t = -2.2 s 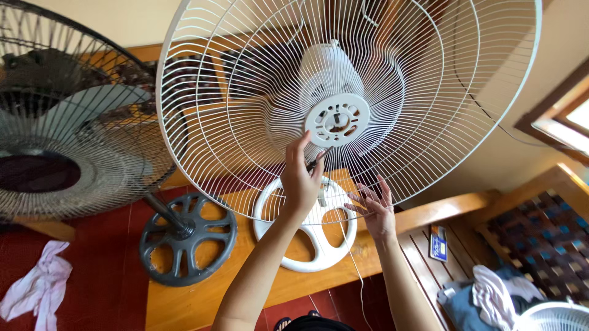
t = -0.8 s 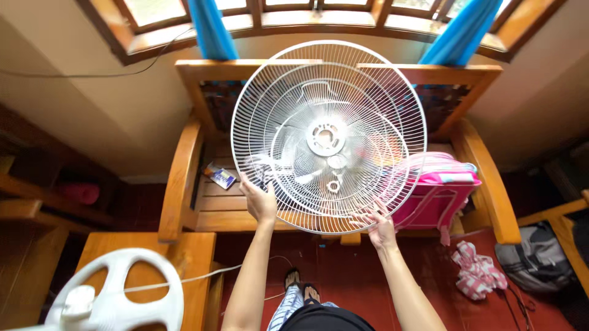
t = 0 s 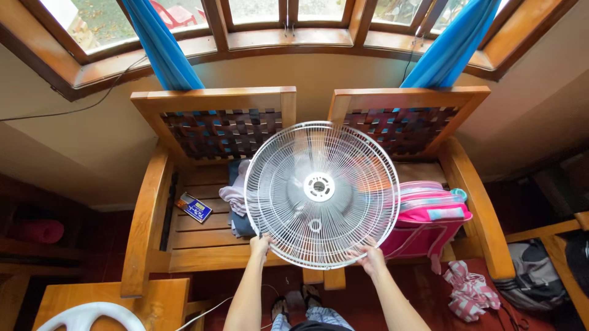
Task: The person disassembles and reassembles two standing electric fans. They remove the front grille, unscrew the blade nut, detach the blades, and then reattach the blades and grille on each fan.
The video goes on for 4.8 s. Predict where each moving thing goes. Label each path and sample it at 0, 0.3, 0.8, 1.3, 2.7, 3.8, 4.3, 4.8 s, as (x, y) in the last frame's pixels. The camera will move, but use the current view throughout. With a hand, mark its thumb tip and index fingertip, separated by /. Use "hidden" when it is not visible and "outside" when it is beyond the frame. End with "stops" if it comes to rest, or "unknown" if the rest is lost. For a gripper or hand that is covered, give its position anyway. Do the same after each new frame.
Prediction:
white rear fan grille: (318, 188) (311, 188) (325, 199) (325, 199) hidden hidden hidden hidden
small black-handled screwdriver: hidden hidden (242, 241) outside hidden hidden hidden hidden
left hand: (273, 234)/(272, 229) (268, 237)/(269, 234) (253, 238)/(246, 239) outside unknown
right hand: (359, 248)/(364, 232) (359, 236)/(370, 234) (336, 208)/(354, 194) (200, 307)/(197, 280) outside outside outside outside

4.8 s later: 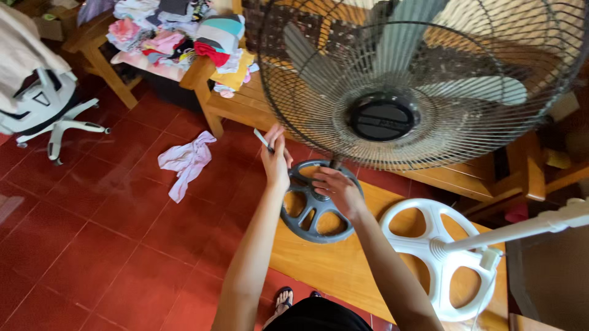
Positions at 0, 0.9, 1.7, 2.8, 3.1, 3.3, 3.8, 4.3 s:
small black-handled screwdriver: (266, 143) (277, 133) (224, 70) (229, 57) (221, 49) (220, 52) (238, 100) (235, 105)
left hand: (281, 136)/(279, 129) (293, 141)/(292, 140) (245, 62)/(251, 71) (257, 45)/(250, 52) (258, 45)/(249, 48) (256, 42)/(242, 43) (256, 86)/(250, 74) (255, 85)/(252, 84)
right hand: (331, 178)/(324, 171) (331, 157)/(331, 144) (540, 131)/(537, 127) outside/(572, 69) outside/(574, 72) (586, 74)/(570, 72) (548, 114)/(543, 100) (557, 118)/(558, 97)

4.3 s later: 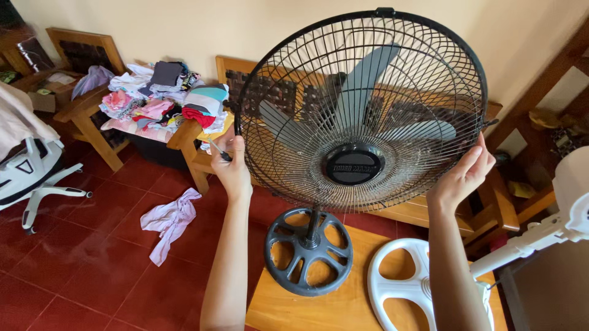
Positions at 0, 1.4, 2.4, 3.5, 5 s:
black front fan grille: (353, 165) outside outside outside outside
small black-handled screwdriver: (222, 153) (410, 248) outside hidden outside
left hand: (240, 135)/(237, 135) (428, 248)/(446, 235) outside outside outside
right hand: (481, 148)/(479, 132) outside unknown

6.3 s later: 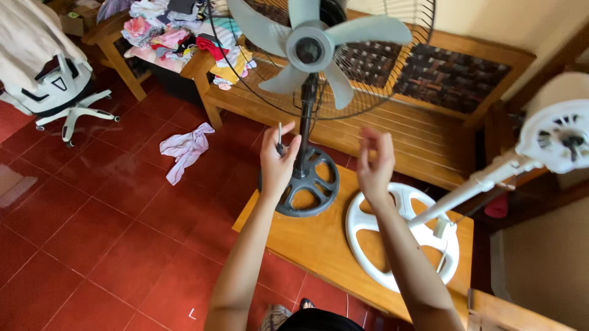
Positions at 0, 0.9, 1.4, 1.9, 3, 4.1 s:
small black-handled screwdriver: (280, 143) (282, 17) (282, 20) (278, 19) (280, 22) (277, 24)
black blade nut: (308, 50) (291, 41) (292, 41) (290, 38) (292, 42) (290, 46)
grey five-blade fan propeller: (309, 47) (299, 36) (301, 37) (299, 34) (299, 37) (297, 39)
left hand: (299, 138)/(292, 125) (291, 20)/(287, 8) (288, 21)/(285, 21) stops
right hand: (363, 140)/(364, 133) (300, 72)/(289, 50) (297, 65)/(294, 46) (299, 66)/(294, 44) (294, 67)/(302, 44) (292, 63)/(304, 45)

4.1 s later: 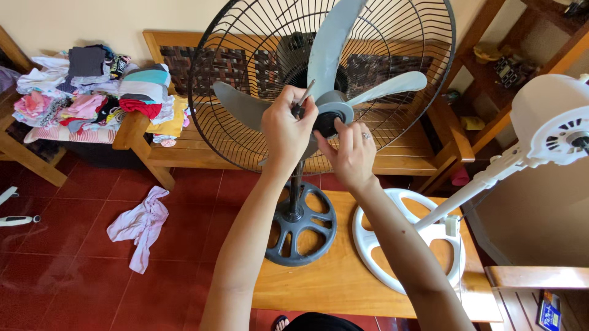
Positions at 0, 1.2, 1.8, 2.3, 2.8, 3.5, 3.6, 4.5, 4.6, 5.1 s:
right hand: (318, 134)/(334, 115) (320, 137)/(329, 115) (322, 143)/(324, 121) (319, 139)/(331, 117) (319, 141)/(322, 124) (324, 148)/(332, 131) (327, 143)/(329, 125) (319, 141)/(343, 124) (320, 143)/(336, 125) (346, 127)/(332, 133)

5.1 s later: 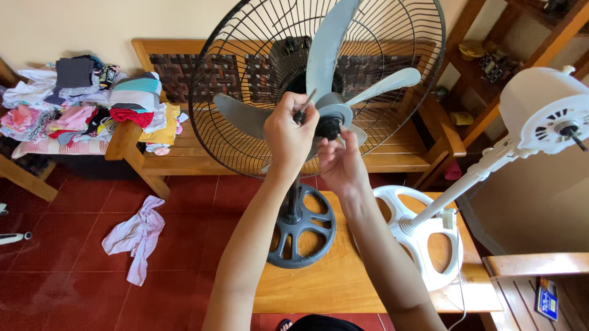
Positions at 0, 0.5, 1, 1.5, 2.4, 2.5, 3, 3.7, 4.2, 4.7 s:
small black-handled screwdriver: (304, 109) (300, 105) (283, 118) (282, 115) (334, 178) (362, 187) (576, 325) outside outside outside
black blade nut: (329, 128) (329, 125) (328, 125) (329, 140) (410, 187) (444, 202) outside outside outside outside
grey five-blade fan propeller: (329, 113) (330, 111) (328, 113) (327, 116) (322, 127) (322, 127) hidden hidden hidden hidden
left hand: (312, 103)/(304, 103) (311, 99)/(303, 100) (301, 108)/(296, 110) (300, 107)/(295, 109) (361, 175)/(357, 169) (390, 193)/(387, 190) outside outside outside outside
right hand: (344, 126)/(329, 133) (325, 142)/(329, 125) (334, 126)/(341, 134) (345, 140)/(329, 146) (423, 193)/(416, 188) (455, 209)/(448, 203) outside outside outside outside

